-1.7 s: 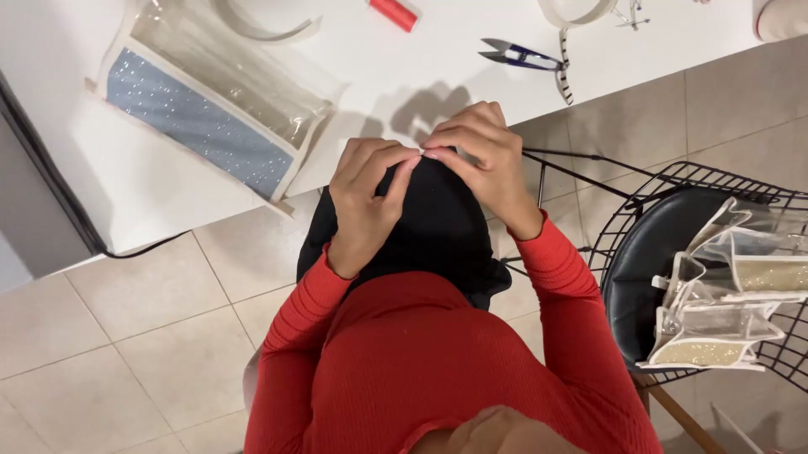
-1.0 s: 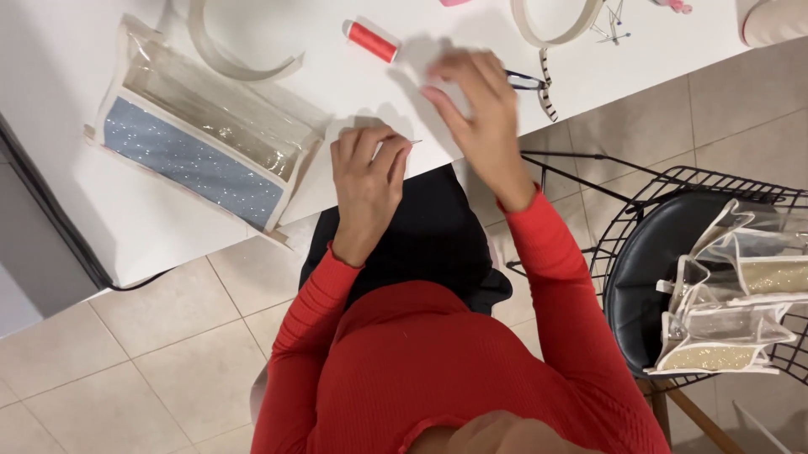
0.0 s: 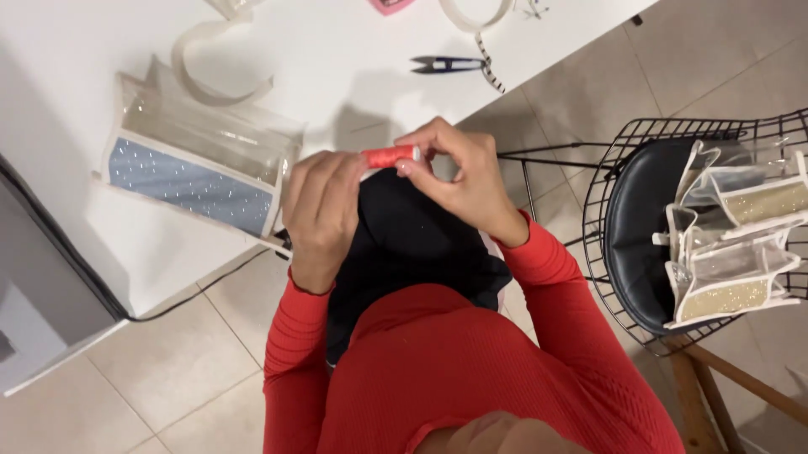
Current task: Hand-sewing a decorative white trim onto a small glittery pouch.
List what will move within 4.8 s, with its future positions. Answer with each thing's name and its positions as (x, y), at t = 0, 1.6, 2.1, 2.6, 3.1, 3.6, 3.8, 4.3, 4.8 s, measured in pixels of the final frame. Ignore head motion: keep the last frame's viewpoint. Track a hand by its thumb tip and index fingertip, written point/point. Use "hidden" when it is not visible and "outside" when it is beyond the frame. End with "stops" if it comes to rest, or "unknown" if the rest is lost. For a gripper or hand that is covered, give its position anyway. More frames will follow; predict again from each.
red thread spool: (389, 156) (383, 148) (394, 165) (354, 77) (361, 80) stops
dark blue thread snips: (447, 64) (447, 64) (447, 64) (447, 64) (424, 65) (388, 110) (377, 111) (425, 64) (445, 77)
sewing needle: (366, 127) (366, 127) (366, 127) (366, 127) (366, 127) (366, 127) (366, 127) (393, 142) (431, 189)
length of red thread: hidden (333, 229) (376, 193) hidden hidden hidden hidden hidden hidden
right hand: (397, 161)/(399, 142) (402, 124)/(391, 115) (414, 138)/(402, 123) (366, 80)/(367, 61) (434, 66)/(429, 52) (394, 111)/(399, 92) (389, 109)/(398, 101) (448, 69)/(434, 37) (423, 159)/(425, 159)

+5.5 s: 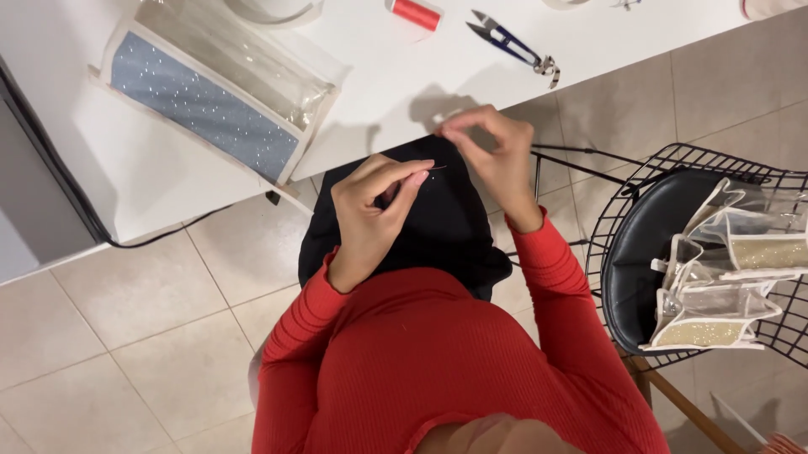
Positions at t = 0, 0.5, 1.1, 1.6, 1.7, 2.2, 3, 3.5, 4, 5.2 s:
sewing needle: (436, 168) (442, 182) (439, 191) (436, 200) (436, 202) (439, 203) (441, 204) (442, 206) (443, 204) hidden
left hand: (427, 171)/(434, 162) (432, 186)/(440, 177) (430, 193)/(432, 185) (427, 210)/(424, 203) (428, 213)/(424, 205) (431, 212)/(427, 207) (432, 210)/(429, 206) (434, 212)/(431, 206) (433, 206)/(433, 203) (149, 221)/(156, 223)
right hand: (441, 131)/(446, 128) (447, 178)/(463, 188) (451, 189)/(461, 192) (433, 211)/(439, 202) (434, 214)/(438, 206) (435, 216)/(439, 212) (435, 215)/(439, 213) (435, 218)/(440, 213) (438, 210)/(443, 208) (547, 237)/(586, 194)

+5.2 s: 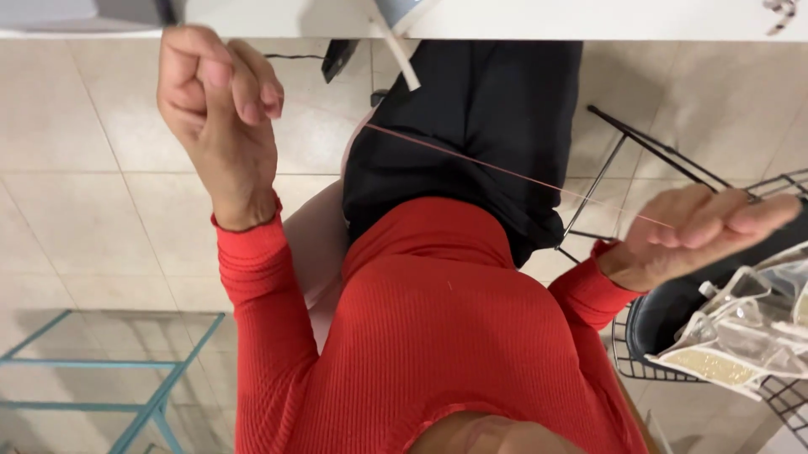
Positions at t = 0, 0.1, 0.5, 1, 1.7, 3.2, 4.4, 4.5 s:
length of red thread: (486, 164) (479, 158) (480, 150) (483, 148) hidden (542, 149) (541, 158) (543, 157)
left hand: (219, 55)/(226, 62) (203, 49)/(210, 53) (169, 40)/(182, 35) (178, 41)/(191, 29) (481, 127)/(481, 118) (527, 151)/(528, 149) (524, 142)/(542, 128) (525, 153)/(539, 139)
right hand: (653, 251)/(741, 226) (711, 231)/(757, 227) (792, 254)/(790, 239) (799, 248)/(799, 233) (482, 159)/(484, 148) (565, 137)/(549, 170) (574, 145)/(544, 175) (576, 144)/(548, 173)

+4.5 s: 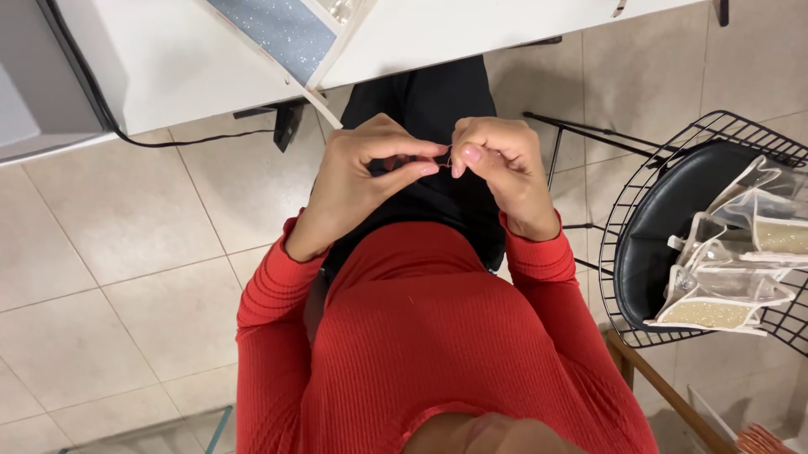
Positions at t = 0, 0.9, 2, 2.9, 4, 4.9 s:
left hand: (432, 166)/(438, 151) (431, 198)/(427, 188) (424, 155)/(434, 146) (449, 155)/(430, 179) (415, 162)/(419, 193) (413, 163)/(416, 193)
right hand: (463, 146)/(455, 177) (479, 130)/(467, 162) (441, 154)/(450, 186) (459, 139)/(459, 167) (481, 129)/(481, 164) (479, 129)/(477, 164)

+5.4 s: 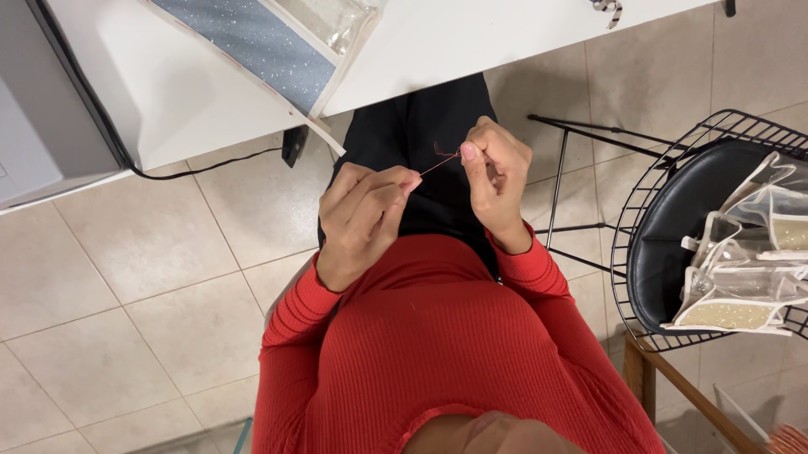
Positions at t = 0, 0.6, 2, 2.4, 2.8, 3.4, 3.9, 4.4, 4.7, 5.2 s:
clear pouch with blue glitter panel and white trim: (269, 25) (269, 25) (294, 42) (302, 95) (420, 185) (486, 170) (471, 154) (466, 129) (467, 124) (460, 120)
sewing needle: hidden hidden hidden hidden hidden hidden hidden (442, 90) (429, 104) hidden
length of red thread: (439, 164) (438, 165) (327, 174) (455, 133) hidden hidden hidden (334, 132) (336, 127) (368, 126)
left hand: (403, 173)/(405, 203) (403, 176)/(404, 204) (269, 72)/(281, 45) (316, 120)/(338, 112) (392, 181)/(404, 146) (443, 141)/(458, 129) (431, 126)/(432, 124) (419, 116)/(418, 118) (418, 119)/(418, 112) (416, 137)/(423, 123)
right hand: (468, 136)/(468, 169) (465, 139)/(464, 169) (334, 160)/(353, 119) (450, 197)/(487, 105) (463, 156)/(488, 127) (484, 145)/(497, 153) (453, 144)/(467, 147) (459, 89)/(454, 91) (435, 97)/(432, 97) (438, 120)/(439, 117)

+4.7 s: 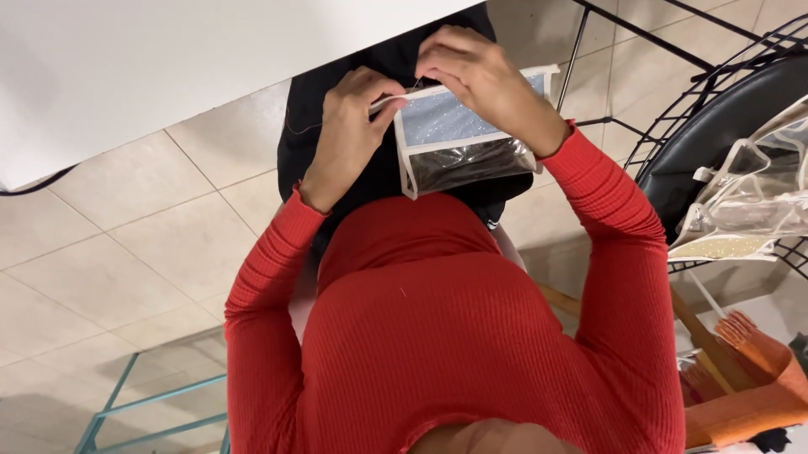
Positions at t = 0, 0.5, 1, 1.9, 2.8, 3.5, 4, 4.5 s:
clear pouch with blue glitter panel and white trim: (467, 139) (460, 147) (456, 164) (456, 162) (462, 149) (478, 145) (471, 148) (484, 145)
sewing needle: (418, 82) hidden hidden hidden hidden hidden hidden (427, 139)
length of red thread: (300, 130) (342, 119) (362, 104) (356, 112) (306, 147) hidden hidden (497, 80)
left hand: (404, 101)/(404, 93) (404, 128)/(411, 114) (408, 152)/(421, 151) (421, 146)/(425, 143) (413, 128)/(409, 124) (408, 117)/(405, 114) (404, 123)/(399, 118) (401, 125)/(397, 123)
right hand: (425, 72)/(421, 72) (430, 101)/(432, 99) (437, 130)/(435, 132) (431, 143)/(432, 142) (488, 160)/(480, 175) unknown

